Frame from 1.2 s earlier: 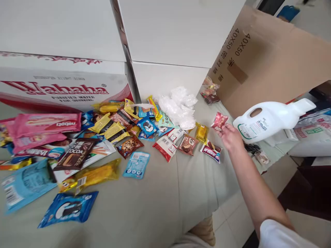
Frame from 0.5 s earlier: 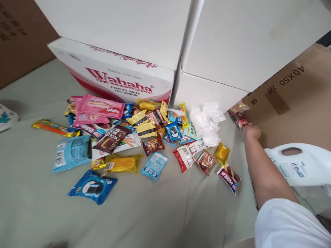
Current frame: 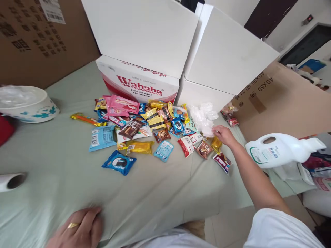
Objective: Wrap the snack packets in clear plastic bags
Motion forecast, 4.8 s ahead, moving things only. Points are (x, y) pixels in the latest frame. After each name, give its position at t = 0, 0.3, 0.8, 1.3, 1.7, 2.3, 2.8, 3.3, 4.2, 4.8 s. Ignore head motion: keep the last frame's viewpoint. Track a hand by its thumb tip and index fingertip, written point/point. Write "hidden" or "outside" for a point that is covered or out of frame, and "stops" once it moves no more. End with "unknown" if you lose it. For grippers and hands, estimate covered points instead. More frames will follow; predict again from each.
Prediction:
clear plastic bag: hidden (212, 127) (180, 145) (163, 158) (156, 158) (156, 153) (153, 152) (161, 152) (160, 161) (165, 153)
crumpled clear plastic bag: hidden hidden hidden (194, 145) (207, 112) (204, 112) hidden hidden hidden hidden
small folded clear plastic bag: hidden (210, 156) (210, 156) (210, 156) (210, 156) (215, 137) (199, 111) (202, 111) hidden hidden
left hand: (97, 216)/(103, 212) (97, 214)/(102, 211) (105, 206)/(110, 209) (157, 158)/(157, 161) (151, 158)/(152, 158) (149, 165)/(155, 151) (150, 160)/(149, 156) (151, 160)/(150, 158) (154, 160)/(151, 159) (154, 160)/(145, 159)
right hand: (213, 133)/(215, 131) (218, 127)/(222, 128) (188, 150)/(189, 149) (202, 149)/(201, 148) (208, 106)/(211, 103) (219, 135)/(217, 134) (203, 113)/(200, 113) (170, 152)/(173, 153) unknown

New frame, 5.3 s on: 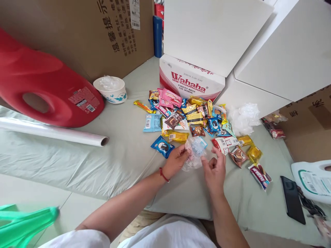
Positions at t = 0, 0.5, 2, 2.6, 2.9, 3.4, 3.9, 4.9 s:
clear plastic bag: (193, 153) (190, 152) (186, 153) (207, 161) (211, 169) (230, 178) (222, 175) (192, 180)
left hand: (194, 150)/(191, 155) (181, 138)/(180, 147) (183, 139)/(182, 145) (182, 137)/(182, 143) (185, 152)/(180, 143) (208, 159)/(207, 166) (207, 165)/(203, 170) (174, 176)/(164, 162)
right hand: (203, 158)/(206, 150) (210, 156)/(208, 153) (193, 161)/(190, 157) (241, 164)/(240, 165) (244, 167)/(240, 170) (276, 191)/(267, 187) (236, 180)/(226, 182) (211, 188)/(211, 171)

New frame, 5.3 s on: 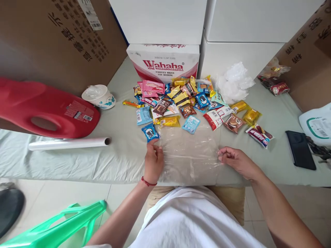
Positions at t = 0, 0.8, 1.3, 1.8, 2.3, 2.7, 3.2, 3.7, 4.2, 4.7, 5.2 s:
clear plastic bag: (190, 156) (193, 157) (198, 162) (193, 164) (191, 160) (186, 161) (181, 160) (182, 161) (183, 150) (189, 149) (190, 151)
left hand: (160, 147)/(159, 141) (170, 168)/(173, 155) (167, 179)/(171, 173) (169, 171)/(171, 157) (171, 178)/(173, 162) (160, 182)/(166, 170) (140, 175)/(148, 179) (164, 152)/(169, 148) (163, 144)/(163, 137) (164, 144)/(166, 134) (163, 144)/(169, 137)
right hand: (218, 157)/(218, 156) (216, 144)/(216, 146) (209, 125)/(205, 122) (195, 157)/(193, 158) (172, 130)/(172, 134) (156, 134)/(159, 134) (150, 138)/(154, 137) (149, 135)/(148, 133) (177, 188)/(169, 181) (186, 168)/(184, 171) (179, 178)/(173, 178)

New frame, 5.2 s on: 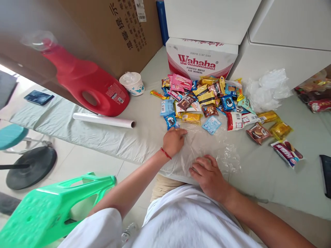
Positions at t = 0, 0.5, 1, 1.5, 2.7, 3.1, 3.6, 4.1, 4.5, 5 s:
clear plastic bag: (208, 150) (203, 152) (202, 154) (201, 152) (203, 150) (203, 151) (205, 154) (200, 157) stops
left hand: (181, 137)/(188, 132) (179, 135)/(188, 133) (187, 137)/(187, 136) (179, 139)/(182, 131) (185, 139)/(179, 131) (175, 128)/(174, 129) (182, 134)/(179, 131) (191, 140)/(192, 129) (186, 137)/(187, 125) (186, 137)/(186, 125)
right hand: (194, 174)/(188, 172) (182, 181)/(181, 184) (171, 184)/(168, 179) (213, 170)/(209, 155) (177, 155)/(178, 140) (179, 175)/(177, 156) (171, 180)/(168, 165) (208, 147)/(207, 134) (210, 114)/(208, 113) (184, 88)/(185, 80)

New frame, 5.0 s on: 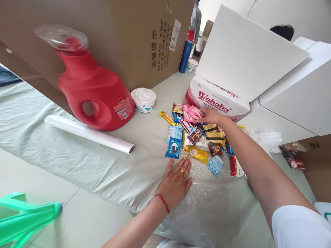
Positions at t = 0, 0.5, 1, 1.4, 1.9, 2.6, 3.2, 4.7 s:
clear plastic bag: (207, 200) (207, 200) (207, 200) (207, 200) (207, 200) (207, 200) (203, 209) (208, 193)
pink wafer packets: (193, 113) (184, 111) (247, 155) (249, 190) (222, 207) (204, 192) (208, 196) (210, 193)
left hand: (193, 179)/(194, 163) (192, 179)/(194, 163) (192, 179)/(194, 164) (193, 179)/(195, 163) (192, 177)/(194, 163) (191, 177)/(194, 163) (187, 174)/(191, 163) (183, 218)/(196, 212)
right hand: (196, 121)/(197, 112) (179, 120)/(189, 112) (250, 162)/(253, 146) (253, 197)/(252, 181) (227, 201)/(215, 189) (206, 202)/(201, 180) (207, 211)/(206, 186) (219, 169)/(216, 161)

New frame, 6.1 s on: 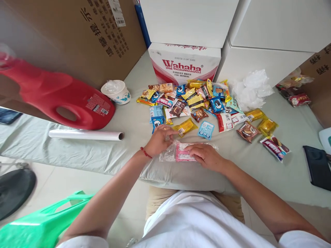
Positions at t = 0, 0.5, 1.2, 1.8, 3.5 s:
clear plastic bag: (184, 152) (184, 156) (191, 154) (196, 153) hidden
pink wafer packets: (186, 152) (187, 156) (191, 154) (195, 152) hidden
left hand: (172, 139)/(178, 133) (164, 161)/(169, 157) (181, 154)/(184, 157) (186, 153)/(186, 145) unknown
right hand: (195, 155)/(189, 158) (193, 163)/(184, 158) (194, 164)/(184, 160) (208, 149)/(208, 150) unknown

